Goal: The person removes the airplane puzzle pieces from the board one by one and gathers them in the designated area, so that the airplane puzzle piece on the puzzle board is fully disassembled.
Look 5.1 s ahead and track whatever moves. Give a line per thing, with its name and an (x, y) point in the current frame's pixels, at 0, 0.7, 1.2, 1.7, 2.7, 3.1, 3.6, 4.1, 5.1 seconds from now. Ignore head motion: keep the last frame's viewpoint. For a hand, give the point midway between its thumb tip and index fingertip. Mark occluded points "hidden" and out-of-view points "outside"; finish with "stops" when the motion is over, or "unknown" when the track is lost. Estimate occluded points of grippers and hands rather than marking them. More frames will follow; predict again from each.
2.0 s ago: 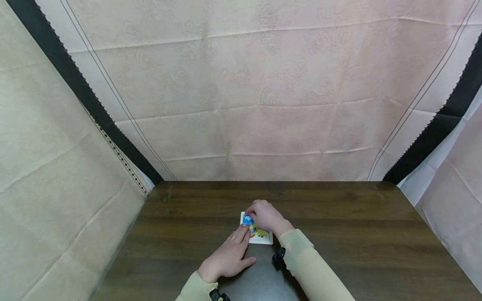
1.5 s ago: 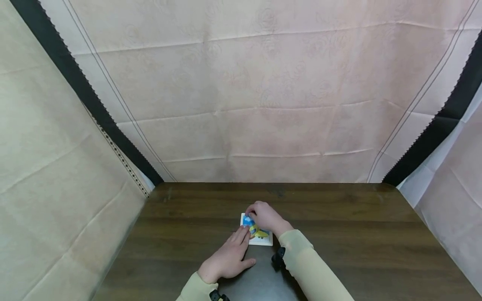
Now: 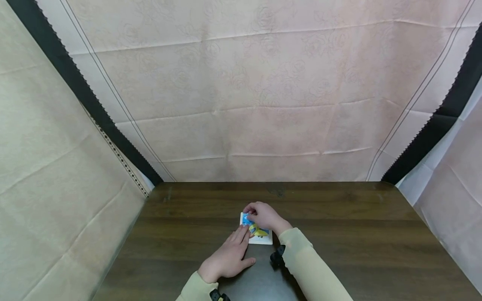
blue corner puzzle piece with cloud: (246, 218) (247, 219) (248, 219) (248, 217) (246, 216) (248, 215) (253, 211) (275, 215) (287, 215)
right hand: (244, 216) (245, 216) (246, 216) (247, 215) (245, 213) (248, 212) (252, 208) (275, 211) (288, 211)

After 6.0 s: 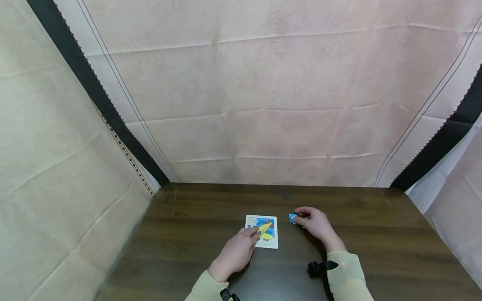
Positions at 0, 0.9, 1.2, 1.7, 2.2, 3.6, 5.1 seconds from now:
left hand: (257, 242) (258, 242) (258, 243) (262, 244) (265, 246) (265, 248) (266, 251)
right hand: (293, 216) (293, 219) (293, 218) (294, 215) (280, 214) (260, 222) (260, 223)

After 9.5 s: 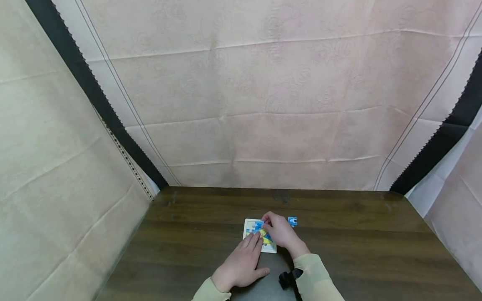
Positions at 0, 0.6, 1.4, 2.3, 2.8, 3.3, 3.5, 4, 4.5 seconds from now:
blue edge puzzle piece with tabs: (259, 224) (259, 224) (260, 223) (262, 222) (262, 223) (272, 224) (284, 223) (305, 221) (308, 222)
right hand: (260, 225) (260, 224) (261, 223) (262, 221) (261, 222) (272, 222) (286, 220) (307, 218) (310, 219)

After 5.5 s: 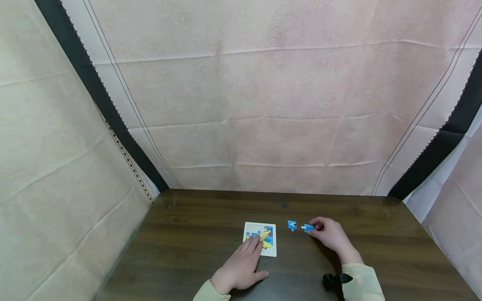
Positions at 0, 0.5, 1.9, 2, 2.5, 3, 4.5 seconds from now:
right hand: (307, 229) (306, 228) (308, 225) (307, 224) (273, 228) (267, 231) (268, 230)

